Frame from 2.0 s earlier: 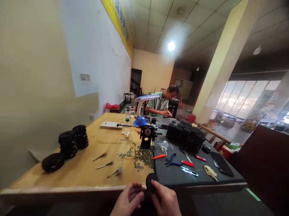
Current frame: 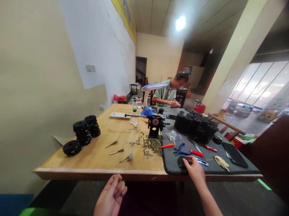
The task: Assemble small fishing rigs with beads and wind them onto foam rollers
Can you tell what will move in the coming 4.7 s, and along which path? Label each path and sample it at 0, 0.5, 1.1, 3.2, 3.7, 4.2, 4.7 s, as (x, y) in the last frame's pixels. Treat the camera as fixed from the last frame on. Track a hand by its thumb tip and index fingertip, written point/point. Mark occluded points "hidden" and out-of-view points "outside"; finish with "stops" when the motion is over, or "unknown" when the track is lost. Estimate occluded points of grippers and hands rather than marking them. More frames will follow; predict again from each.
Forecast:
orange bead bundle on wire stem: (112, 143) (112, 143) (112, 143) (117, 166) (138, 192) (141, 195) (139, 194)
left hand: (120, 177)/(120, 178) (143, 187)/(145, 192) (152, 195)/(153, 204) (120, 167)/(121, 165) (144, 194)/(139, 198) (146, 197)/(141, 202) (147, 195)/(143, 194)
right hand: (185, 158)/(187, 158) (149, 179)/(145, 181) (155, 171)/(151, 178) unknown

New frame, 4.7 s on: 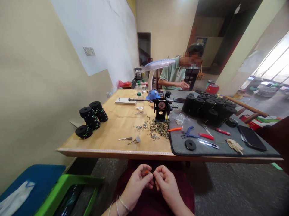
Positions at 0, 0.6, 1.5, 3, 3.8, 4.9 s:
orange bead bundle on wire stem: (146, 173) (142, 173) (145, 172) (146, 174) (146, 175) (138, 169)
left hand: (154, 174)/(151, 172) (152, 171)/(149, 174) (152, 173)/(150, 175) (153, 175)/(152, 178) (154, 178)/(152, 177) (147, 165)/(147, 166)
right hand: (154, 170)/(156, 176) (152, 173)/(154, 182) (153, 171)/(155, 180) (153, 171)/(154, 176) (157, 169)/(159, 174) (156, 180)/(159, 183)

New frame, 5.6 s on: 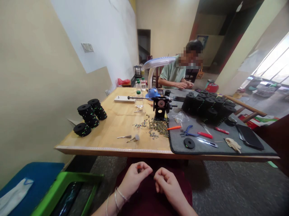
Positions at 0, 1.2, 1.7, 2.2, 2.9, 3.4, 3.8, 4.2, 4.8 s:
orange bead bundle on wire stem: (139, 170) hidden (114, 153) (114, 134) (119, 130) stops
dark bead bundle on white stem: (126, 137) (126, 137) (126, 137) (126, 137) (128, 136) (132, 165) (144, 177) (145, 177) (147, 177)
right hand: (155, 173)/(156, 179) (133, 199)/(134, 199) (146, 168)/(149, 174) (152, 165)/(153, 170) (150, 168)/(151, 173) (150, 167)/(151, 172) (148, 167)/(150, 173) (148, 169)/(150, 175) (149, 167)/(152, 173)

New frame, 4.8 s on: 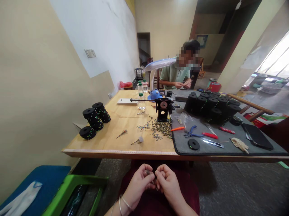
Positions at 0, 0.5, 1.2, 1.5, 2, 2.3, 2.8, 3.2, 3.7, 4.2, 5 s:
dark bead bundle on white stem: (152, 179) (150, 180) (147, 175) (147, 175) (148, 177) (149, 177) (148, 177) (144, 179) (136, 173) (140, 177) (139, 172)
left hand: (156, 174)/(152, 173) (154, 171)/(151, 173) (152, 171)/(150, 173) (153, 171)/(151, 173) (155, 175)/(154, 178) (158, 177)/(154, 177) (155, 177)/(154, 180) (153, 172)/(153, 173) (145, 165)/(144, 166) (152, 168)/(150, 173) (148, 169)/(148, 174)
right hand: (154, 169)/(157, 175) (155, 172)/(158, 179) (153, 174)/(156, 182) (154, 173)/(156, 181) (154, 170)/(155, 176) (157, 168)/(159, 175) (156, 170)/(159, 176) (152, 179)/(156, 183) (155, 176)/(158, 181) (154, 175)/(156, 181) (151, 176)/(154, 180)

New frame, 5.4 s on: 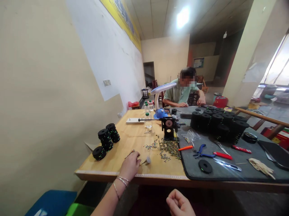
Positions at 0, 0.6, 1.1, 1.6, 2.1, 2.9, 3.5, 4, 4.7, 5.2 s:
left hand: (139, 159)/(141, 157) (160, 161)/(162, 162) (164, 161)/(166, 162) (160, 168)/(163, 172) (166, 192)/(166, 195) (164, 195)/(166, 201) stops
right hand: (166, 195)/(170, 203) (173, 192)/(174, 200) (176, 192)/(177, 199) (176, 190)/(176, 197) (170, 199)/(170, 208) (163, 202)/(165, 212) stops

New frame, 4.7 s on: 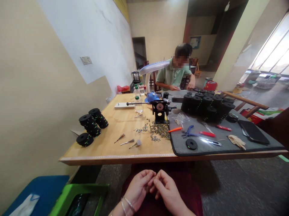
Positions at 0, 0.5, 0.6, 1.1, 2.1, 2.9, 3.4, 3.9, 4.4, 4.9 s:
dark bead bundle on white stem: (128, 142) (128, 142) (128, 142) (128, 142) (128, 142) (128, 142) (128, 142) (128, 142) (127, 143) (147, 181)
tiny metal swivel: (154, 176) (154, 176) (154, 176) (154, 174) hidden (167, 168) hidden hidden hidden hidden
left hand: (153, 172)/(155, 175) (153, 172)/(155, 176) (153, 172)/(155, 175) (155, 174)/(155, 176) (147, 167)/(145, 172) (134, 165)/(133, 173) (149, 178)/(150, 183) (140, 161)/(141, 164) (129, 141)/(130, 142) (150, 176)/(145, 179)
right hand: (153, 177)/(155, 184) (153, 177)/(155, 184) (153, 177)/(155, 184) (154, 175)/(156, 181) (156, 179)/(155, 183) (170, 169)/(166, 165) (151, 182)/(147, 176) unknown

